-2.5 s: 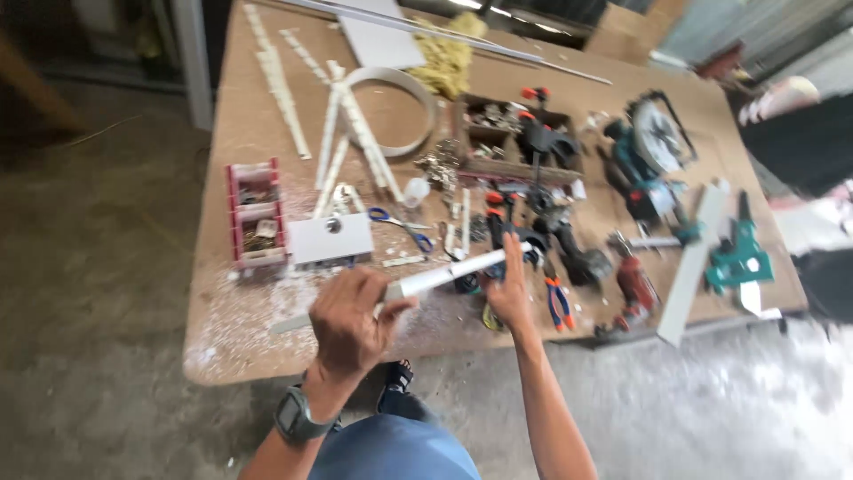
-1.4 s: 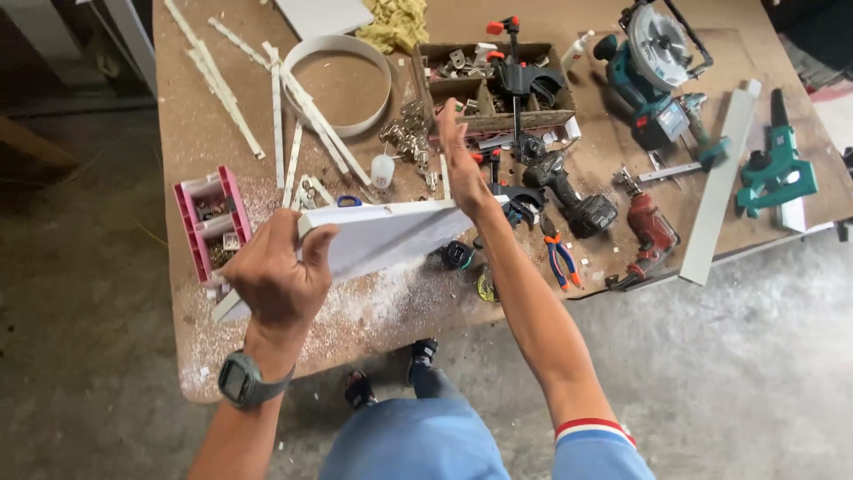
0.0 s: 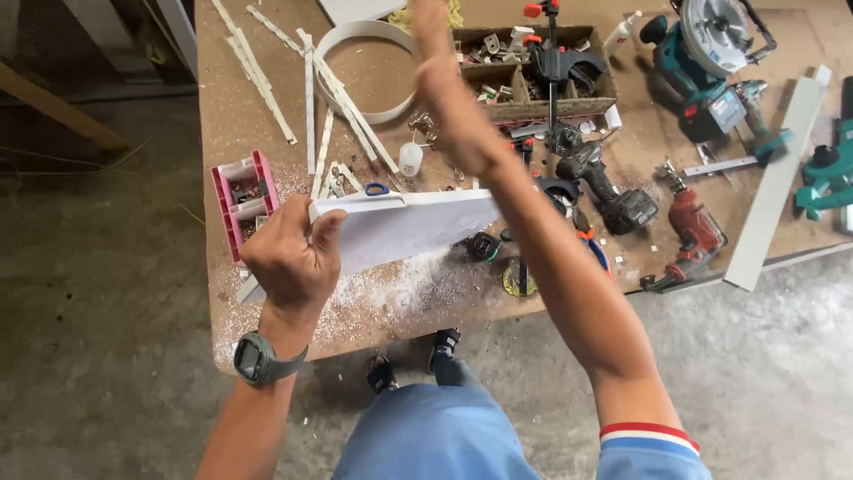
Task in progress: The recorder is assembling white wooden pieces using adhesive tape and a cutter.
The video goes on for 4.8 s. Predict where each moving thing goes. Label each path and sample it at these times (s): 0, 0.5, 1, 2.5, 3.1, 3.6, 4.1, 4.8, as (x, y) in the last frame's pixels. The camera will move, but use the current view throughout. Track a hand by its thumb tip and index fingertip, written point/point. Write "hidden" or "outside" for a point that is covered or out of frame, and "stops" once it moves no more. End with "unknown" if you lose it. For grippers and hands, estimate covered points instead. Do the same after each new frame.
white rectangular panel: (407, 227) (381, 241) (339, 265) (399, 249) (358, 261) (299, 326) (276, 268) (273, 282)
left hand: (341, 216)/(312, 230) (260, 245)/(263, 257) (179, 309)/(212, 321) (390, 98)/(365, 60) (345, 267)/(321, 249) (303, 272)/(279, 271) (255, 328)/(256, 327) (212, 325)/(232, 340)
right hand: (448, 65)/outside (436, 136)/(392, 129) (464, 198)/(471, 169) (453, 197)/(465, 161) (440, 198)/(453, 184) (440, 284)/(428, 275) (383, 339)/(385, 331) (452, 238)/(477, 205)

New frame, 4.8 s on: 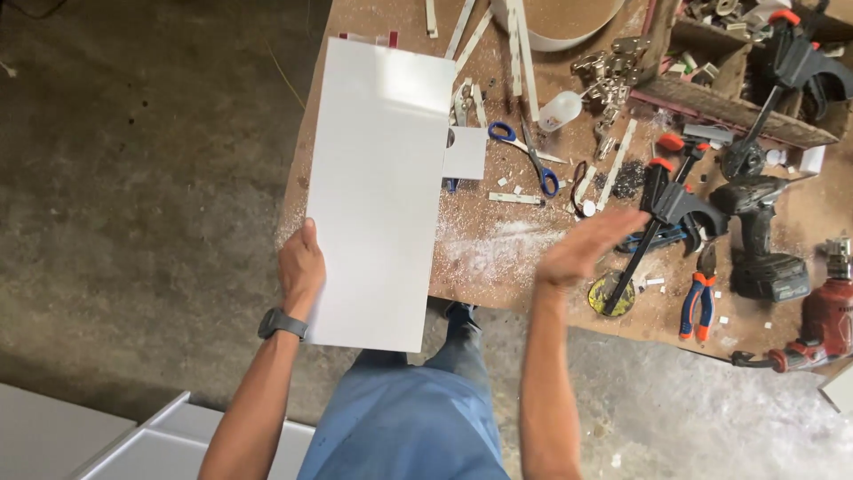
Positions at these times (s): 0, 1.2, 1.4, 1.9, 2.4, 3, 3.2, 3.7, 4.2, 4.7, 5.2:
white rectangular panel: (377, 197) (392, 183) (393, 186) (397, 179) (390, 188) (386, 187) (390, 186) (391, 191) (395, 187) stops
black and green tape measure: hidden (577, 247) (573, 250) (478, 243) (527, 240) (477, 223) (489, 224) (481, 210) (467, 252) (470, 275) (478, 293)
left hand: (311, 221)/(318, 238) (333, 217)/(342, 233) (337, 215)/(345, 245) (337, 210)/(351, 247) (332, 220)/(343, 238) (324, 217)/(339, 245) (324, 215)/(335, 238) (323, 215)/(335, 238) (324, 218)/(332, 239) (322, 217)/(331, 232) (321, 210)/(329, 230)
right hand: (609, 252)/(645, 221) (565, 258)/(605, 237) (590, 244)/(583, 242) (491, 238)/(495, 223) (527, 235)/(537, 218) (487, 217)/(496, 196) (494, 223)/(506, 204) (490, 208)/(500, 189) (477, 252)/(481, 234) (471, 279)/(483, 254) (470, 302)/(486, 275)

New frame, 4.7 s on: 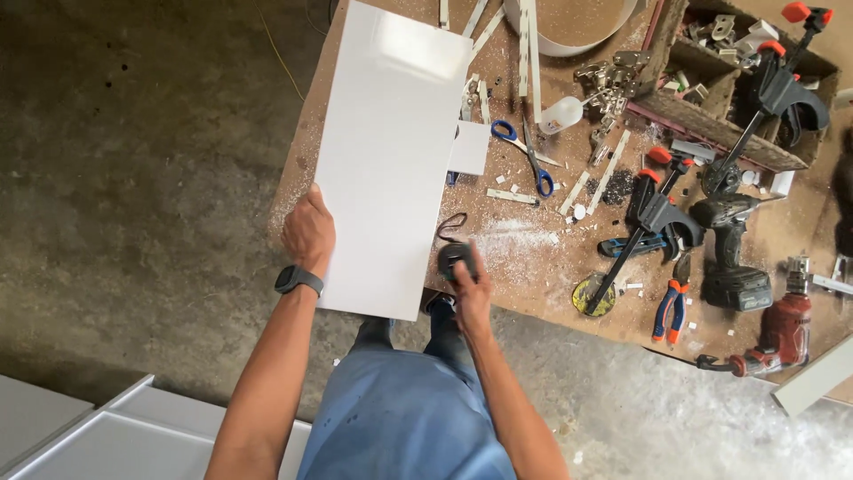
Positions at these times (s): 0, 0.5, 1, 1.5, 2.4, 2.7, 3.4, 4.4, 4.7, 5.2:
white rectangular panel: (389, 160) (393, 162) (390, 172) (394, 177) (388, 173) (383, 167) (383, 169) (380, 160) (376, 153) (376, 151)
black and green tape measure: (456, 261) (460, 284) (455, 306) (510, 231) (469, 133) (468, 113) (498, 79) (452, 80) (446, 91) (445, 78)
left hand: (315, 187)/(322, 205) (315, 180)/(320, 203) (314, 183)/(320, 199) (321, 173)/(319, 184) (376, 117)/(331, 106) (371, 111)/(332, 103) (367, 114)/(318, 96) (362, 109)/(309, 96) (357, 104)/(315, 95) (358, 103)/(308, 93)
right hand: (458, 263)/(472, 241) (456, 286)/(473, 261) (459, 302)/(466, 280) (516, 229)/(518, 218) (478, 140)/(479, 131) (475, 124)/(482, 111) (478, 88)/(492, 74) (462, 94)/(475, 74) (462, 102)/(476, 82) (452, 101)/(467, 73)

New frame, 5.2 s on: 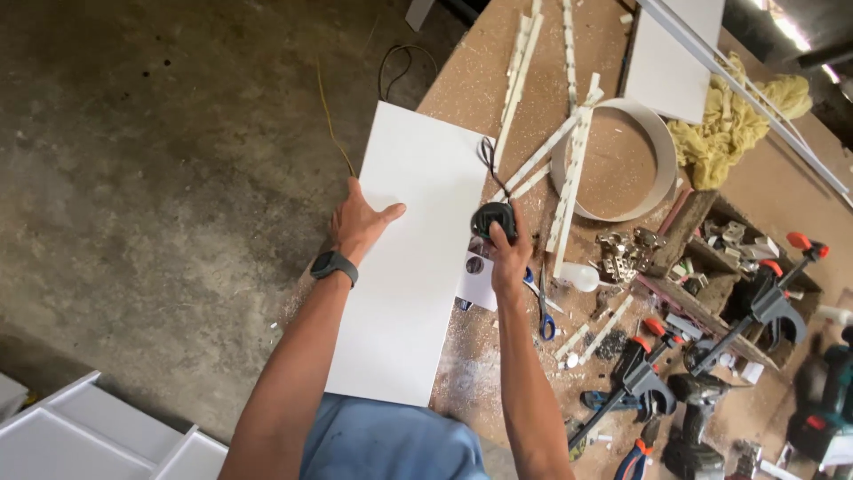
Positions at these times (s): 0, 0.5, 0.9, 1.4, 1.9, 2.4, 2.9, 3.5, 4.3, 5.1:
white rectangular panel: (407, 256) (404, 250) (402, 254) (415, 246) (461, 315) (495, 410) (485, 387) (475, 406) (482, 411) (468, 396)
black and green tape measure: (493, 221) (486, 238) (537, 295) hidden hidden hidden (539, 346) stops
left hand: (403, 211)/(356, 182) (401, 206)/(360, 184) (376, 195)/(368, 190) (346, 207)/(361, 214) (371, 302)/(332, 271) (430, 345)/(441, 327) (419, 339)/(431, 323) (409, 352)/(409, 353) (423, 347)/(416, 335) (423, 320)/(443, 328)
right hand: (491, 228)/(511, 204) (487, 242)/(505, 221) (545, 298)/(549, 288) (540, 342)/(529, 334) (504, 333)/(527, 268) (494, 391)/(487, 350) (480, 386)/(487, 360) (466, 405)/(471, 387) (587, 437)/(661, 402) (479, 376)/(499, 368)

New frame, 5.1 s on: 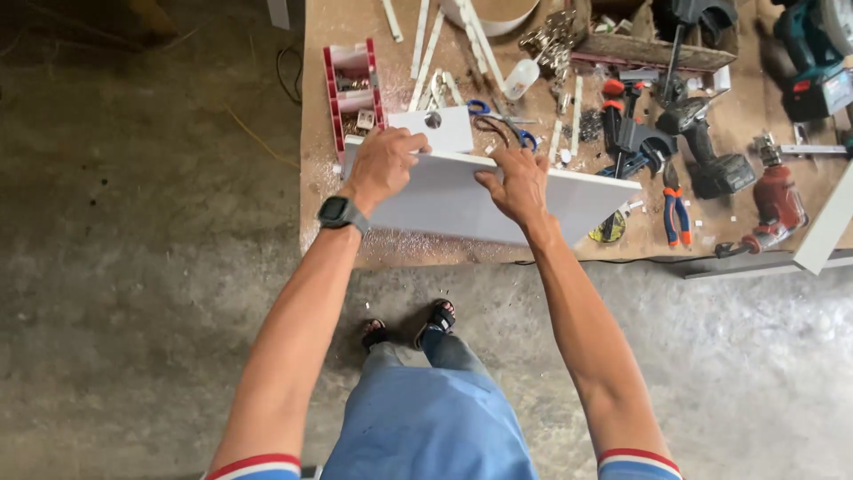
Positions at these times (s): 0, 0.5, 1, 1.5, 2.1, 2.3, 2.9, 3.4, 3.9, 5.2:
white rectangular panel: (480, 197) (439, 283) (403, 229) (366, 213) (451, 177) (489, 170) (496, 181) (474, 183) (466, 176) hidden
black and green tape measure: (526, 178) (526, 178) (526, 178) (526, 178) (526, 178) (523, 179) (513, 185) (506, 189) (492, 117) hidden
left hand: (408, 158)/(426, 153) (389, 231)/(412, 213) (324, 253)/(254, 239) (315, 213)/(321, 230) (397, 202)/(406, 227) (438, 191)/(396, 177) (417, 173)/(414, 178) (398, 171)/(399, 176) (403, 159)/(396, 174) unknown
right hand: (478, 178)/(488, 162) (451, 246)/(464, 235) (445, 211)/(462, 207) (429, 232)/(437, 219) (506, 172)/(501, 154) (515, 159)/(506, 136) (505, 166)/(498, 144) (502, 198)/(505, 166) (489, 123)/(486, 87) (440, 154)/(435, 155)

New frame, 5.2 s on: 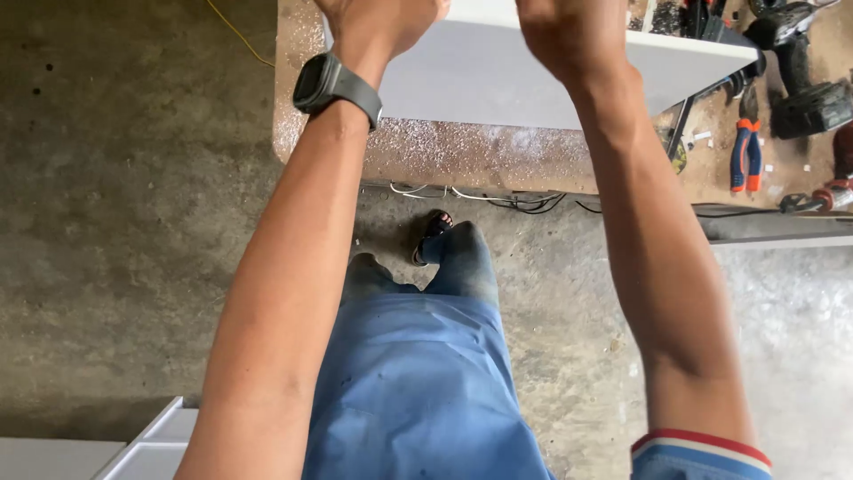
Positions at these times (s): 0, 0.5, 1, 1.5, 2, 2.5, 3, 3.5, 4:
white rectangular panel: hidden hidden (528, 93) (516, 87) (519, 78) (511, 76) (520, 77) (520, 78) (516, 84)
black and green tape measure: hidden hidden (527, 24) (530, 18) outside outside outside outside outside

